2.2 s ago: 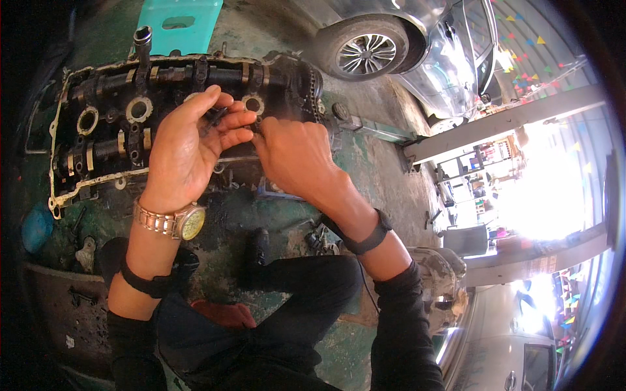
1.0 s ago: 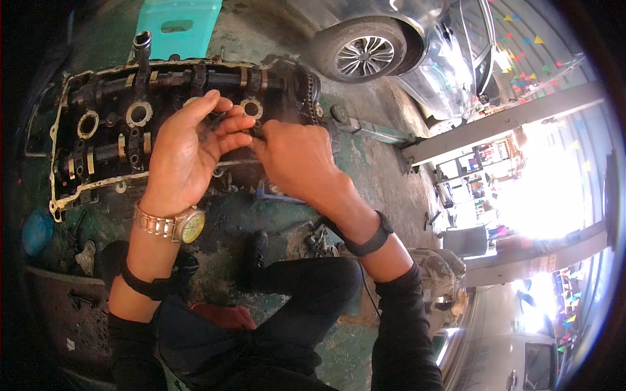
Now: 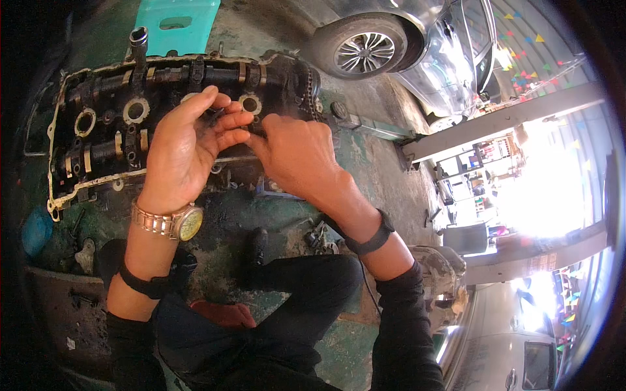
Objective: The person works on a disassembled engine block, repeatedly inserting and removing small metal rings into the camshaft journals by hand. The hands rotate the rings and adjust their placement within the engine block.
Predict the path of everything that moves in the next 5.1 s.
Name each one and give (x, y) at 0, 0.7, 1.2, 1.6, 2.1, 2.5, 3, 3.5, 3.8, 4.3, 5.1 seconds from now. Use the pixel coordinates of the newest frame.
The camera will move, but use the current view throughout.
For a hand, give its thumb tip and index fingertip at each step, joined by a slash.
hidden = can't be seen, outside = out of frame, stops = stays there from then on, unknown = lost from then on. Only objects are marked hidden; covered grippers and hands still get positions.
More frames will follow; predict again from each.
bunch of dark bolts: (211, 114) (212, 115) (214, 117) (215, 118) (217, 117) (225, 125) (226, 124) (223, 110) (201, 98) (195, 97) (192, 98)
dark camshaft cap bolt: (256, 127) (254, 130) (256, 131) (259, 127) (229, 119) hidden hidden hidden hidden hidden hidden
left hand: (206, 88)/(224, 100) (208, 89)/(225, 100) (209, 90)/(227, 101) (209, 90)/(229, 102) (209, 91)/(235, 101) (211, 97)/(230, 102) (216, 101)/(236, 107) (218, 91)/(237, 98) (193, 76)/(213, 81) (185, 77)/(202, 85) (182, 76)/(200, 85)
right hand: (265, 141)/(273, 138) (265, 148)/(271, 138) (265, 145)/(272, 139) (262, 135)/(273, 131) (236, 144)/(239, 122) (233, 143)/(238, 120) (251, 132)/(251, 116) (317, 103)/(322, 92) (313, 100)/(317, 90) (293, 109)/(294, 95) (279, 117)/(280, 105)

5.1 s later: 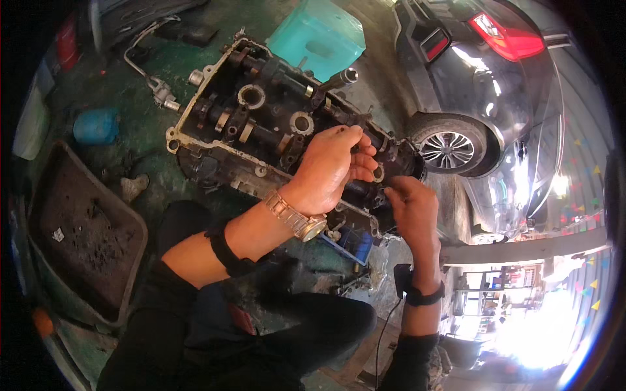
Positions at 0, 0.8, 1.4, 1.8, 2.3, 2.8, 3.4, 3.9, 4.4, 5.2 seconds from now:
bunch of dark bolts: (354, 147) (352, 148) (341, 136) stops
right hand: (390, 190)/(395, 182) (380, 183)/(392, 193) (386, 193)/(388, 187) (381, 186)/(391, 194) (381, 186)/(390, 192) (381, 186)/(390, 190) (383, 187)/(391, 187) (382, 188)/(391, 193) stops

